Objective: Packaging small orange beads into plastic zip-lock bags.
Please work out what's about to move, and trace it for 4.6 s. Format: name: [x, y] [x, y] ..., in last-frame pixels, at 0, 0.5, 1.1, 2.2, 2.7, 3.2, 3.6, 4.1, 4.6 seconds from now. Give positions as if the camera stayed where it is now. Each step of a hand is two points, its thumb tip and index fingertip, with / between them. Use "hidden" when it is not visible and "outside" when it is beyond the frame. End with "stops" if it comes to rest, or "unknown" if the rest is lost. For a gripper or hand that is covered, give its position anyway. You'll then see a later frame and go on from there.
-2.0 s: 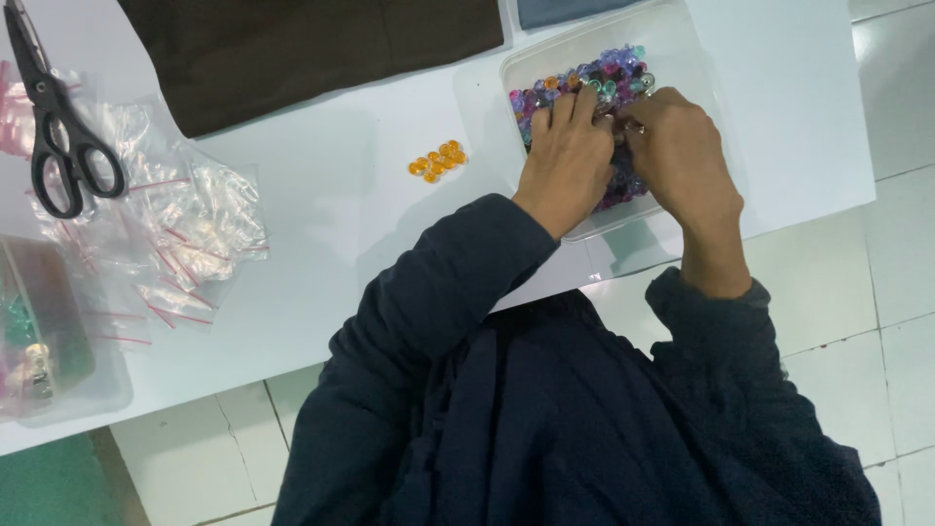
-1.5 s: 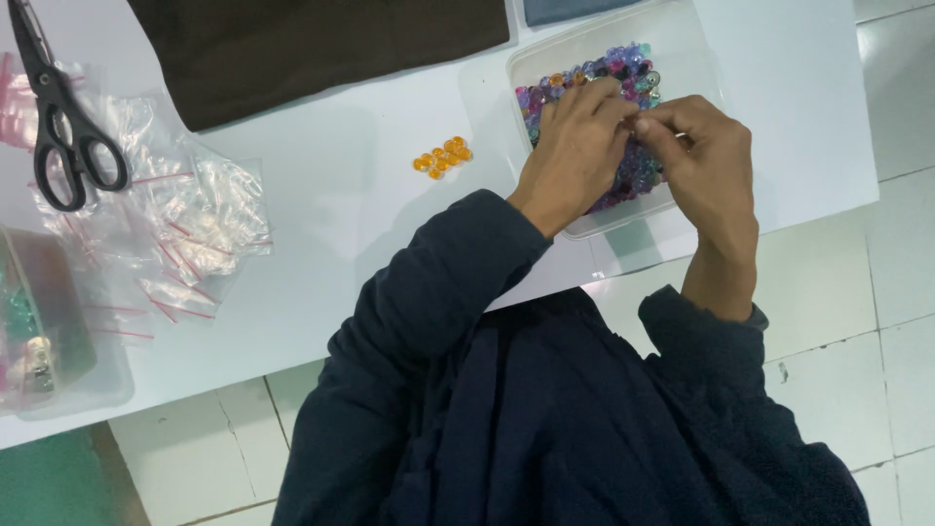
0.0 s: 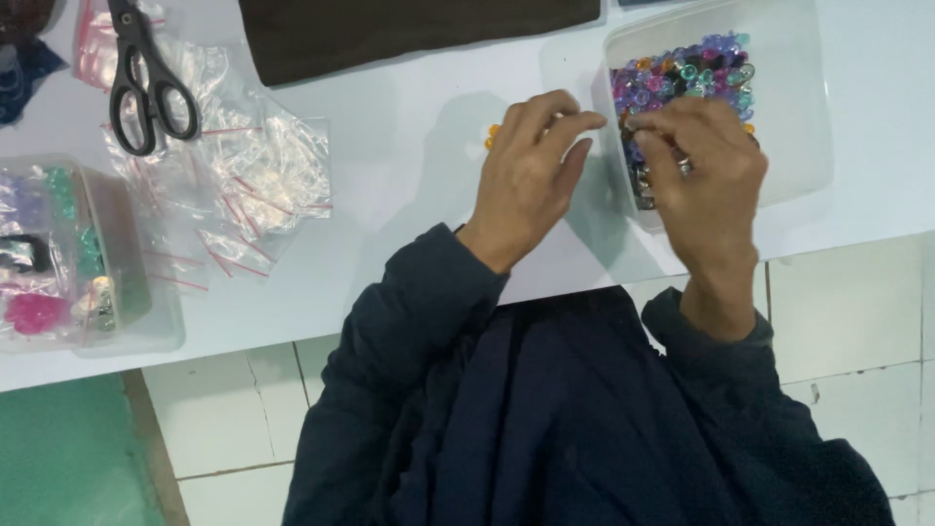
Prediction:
small clear zip-lock bag with red seal: hidden hidden hidden [296, 206] [302, 226] [362, 254] [461, 230] [499, 204] [497, 199]
left hand: [580, 139]/[596, 116] [641, 146]/[640, 140] [509, 133]/[531, 107] [294, 250]/[291, 233] [292, 254]/[285, 240] [335, 287]/[289, 235] [443, 236]/[448, 228] [491, 212]/[484, 212] [489, 204]/[480, 202]
right hand: [645, 128]/[637, 115] [678, 142]/[664, 126] [577, 161]/[584, 153] [323, 225]/[322, 215] [334, 236]/[338, 230] [398, 265]/[395, 261] [488, 234]/[483, 231] [508, 209]/[515, 193] [488, 225]/[500, 211]

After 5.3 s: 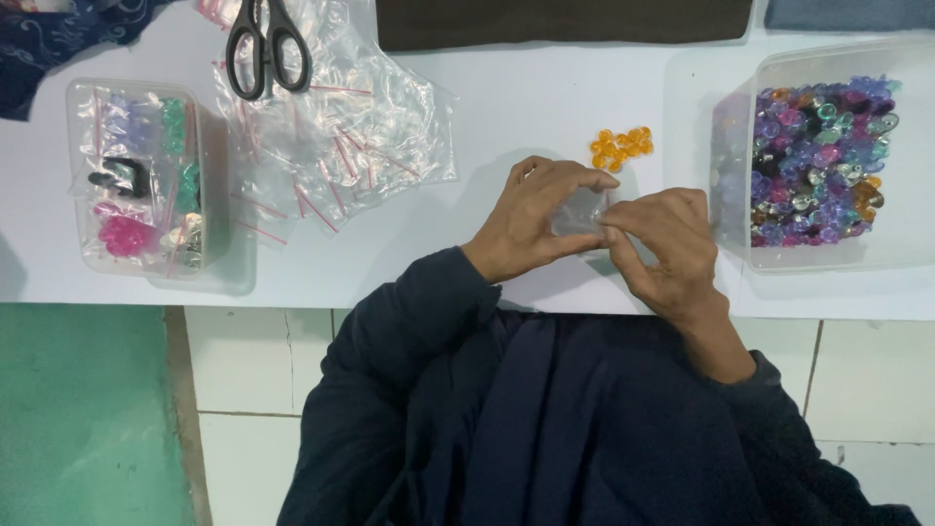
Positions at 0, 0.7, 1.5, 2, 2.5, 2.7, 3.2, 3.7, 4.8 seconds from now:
small clear zip-lock bag with red seal: [581, 213] [545, 180] [530, 166] [538, 168] [527, 163] [497, 134] [554, 172] [519, 141] [517, 137]
left hand: [608, 242]/[613, 178] [583, 210]/[569, 139] [564, 208]/[537, 115] [574, 195]/[550, 129] [563, 189]/[535, 114] [526, 161]/[488, 93] [581, 205]/[563, 136] [548, 172]/[510, 102] [546, 163]/[507, 99]
right hand: [608, 225]/[598, 225] [596, 137]/[604, 134] [600, 148]/[600, 141] [587, 156]/[592, 145] [599, 159]/[599, 145] [592, 166]/[601, 147] [590, 168]/[597, 151] [620, 161]/[626, 149] [615, 141]/[621, 128]

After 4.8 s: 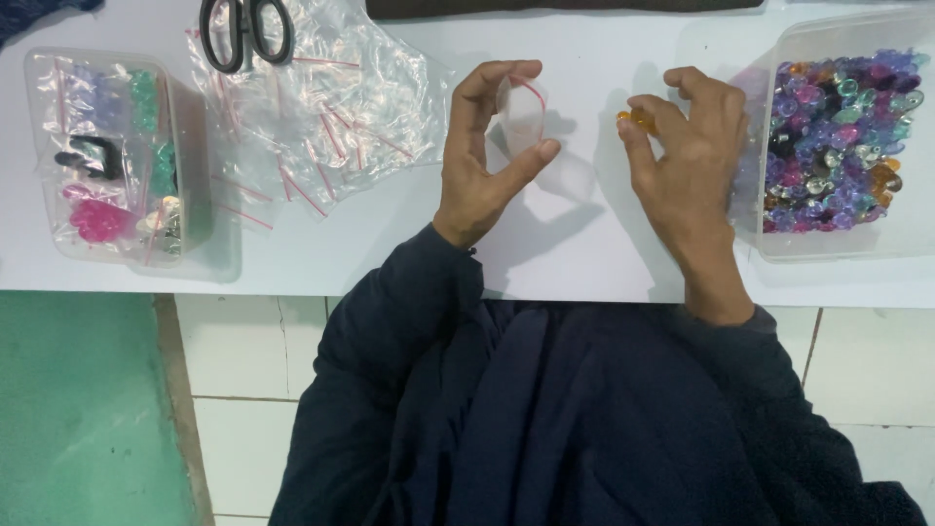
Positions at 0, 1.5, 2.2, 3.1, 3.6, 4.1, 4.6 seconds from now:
small clear zip-lock bag with red seal: [522, 114] [562, 151] [505, 106] [533, 123] [587, 161] [513, 111] [578, 158]
left hand: [554, 143]/[511, 70] [603, 180]/[580, 112] [537, 134]/[488, 61] [565, 150]/[525, 75] [611, 196]/[599, 123] [546, 144]/[498, 63] [611, 197]/[596, 113]
right hand: [627, 119]/[634, 105] [620, 135]/[626, 123] [634, 152]/[636, 136] [665, 134]/[660, 109] [643, 143]/[640, 130] [648, 131]/[652, 121] [635, 141]/[631, 136]

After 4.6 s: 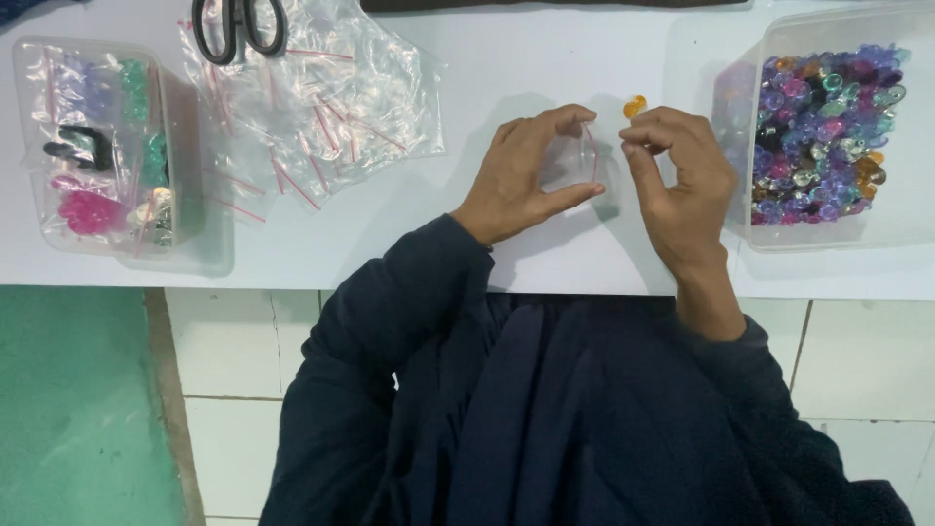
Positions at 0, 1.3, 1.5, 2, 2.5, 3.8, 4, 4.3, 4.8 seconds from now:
small clear zip-lock bag with red seal: [571, 155] [564, 148] [549, 135] [553, 137] [559, 143] [617, 109] [606, 106] [613, 91] [607, 102]
cluster of small orange beads: [634, 107] [541, 141] [528, 145] [529, 142] hidden [584, 114] [576, 113] [585, 105] [592, 123]
left hand: [604, 193]/[589, 110] [598, 183]/[582, 111] [589, 166]/[558, 86] [592, 170]/[561, 89] [590, 168]/[574, 99] [523, 91]/[534, 66] [525, 87]/[532, 63] [524, 80]/[532, 65] [583, 118]/[575, 116]
right hand: [627, 138]/[623, 133] [605, 150]/[609, 124] [637, 120]/[637, 92] [635, 120]/[623, 110] [571, 158]/[577, 141] [614, 103]/[624, 95] [606, 100]/[611, 94] [618, 88]/[619, 81] [611, 106]/[606, 108]

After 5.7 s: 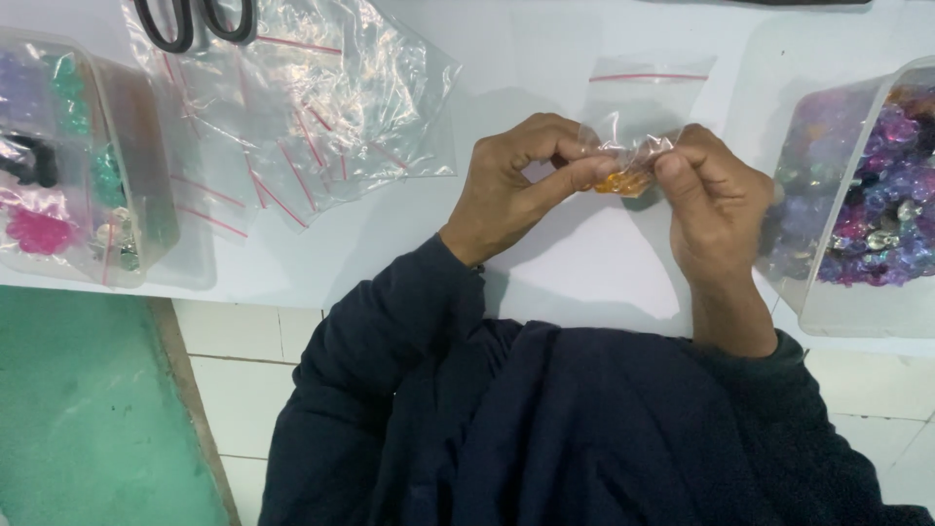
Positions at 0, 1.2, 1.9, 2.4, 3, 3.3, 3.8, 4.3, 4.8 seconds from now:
small clear zip-lock bag with red seal: [640, 126] [640, 154] [639, 186] [633, 167] [641, 148] [629, 148] [623, 153] [637, 165] [626, 174]
cluster of small orange beads: [622, 183] [621, 196] [635, 228] [631, 210] [621, 189] [612, 197] [608, 199] [627, 201] [610, 199]
left hand: [604, 170]/[603, 167] [619, 180]/[622, 184] [640, 218]/[628, 220] [632, 195]/[626, 200] [602, 163]/[607, 153] [610, 184]/[607, 145] [605, 175]/[607, 165] [631, 204]/[616, 208] [614, 182]/[615, 159]
right hand: [666, 157]/[649, 170] [642, 165]/[646, 159] [663, 159]/[669, 148] [647, 166]/[644, 160] [651, 154]/[656, 153] [638, 164]/[640, 165] [634, 168]/[637, 169] [666, 160]/[668, 158] [659, 162]/[668, 156]

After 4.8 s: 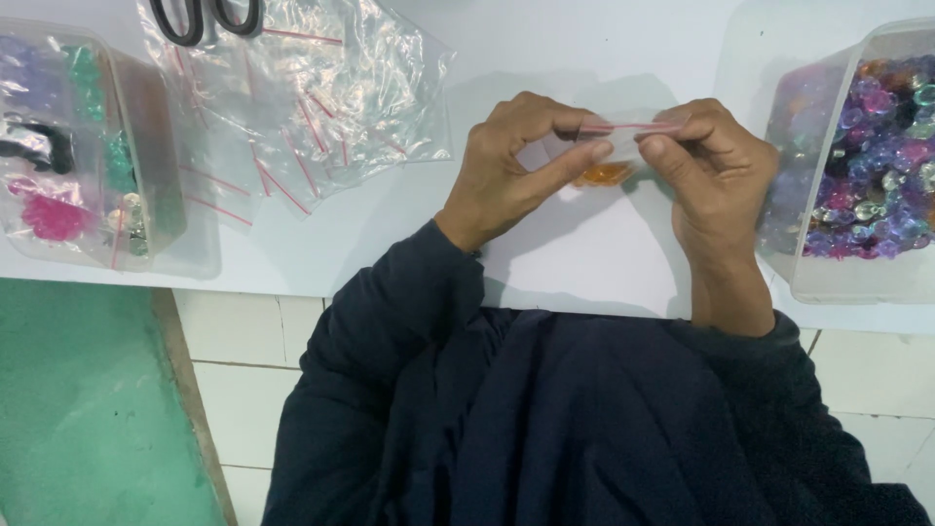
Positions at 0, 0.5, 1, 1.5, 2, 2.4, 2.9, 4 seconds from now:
small clear zip-lock bag with red seal: [617, 149] [618, 145] [618, 146] [625, 153] [622, 159] [631, 158] [629, 160] [590, 157]
cluster of small orange beads: [602, 174] [604, 169] [602, 167] [610, 168] [609, 177] hidden hidden [556, 207]
left hand: [604, 152]/[604, 131] [593, 137]/[584, 127] [590, 136]/[585, 130] [604, 150]/[599, 146] [607, 153]/[599, 149] [612, 160]/[604, 151] [619, 167]/[609, 146] [578, 148]/[563, 149]
right hand: [647, 139]/[656, 134] [664, 128]/[672, 122] [660, 129]/[674, 129] [642, 154]/[641, 130] [673, 130]/[670, 132] [599, 171]/[608, 153] [580, 175]/[597, 145] [558, 189]/[560, 192]

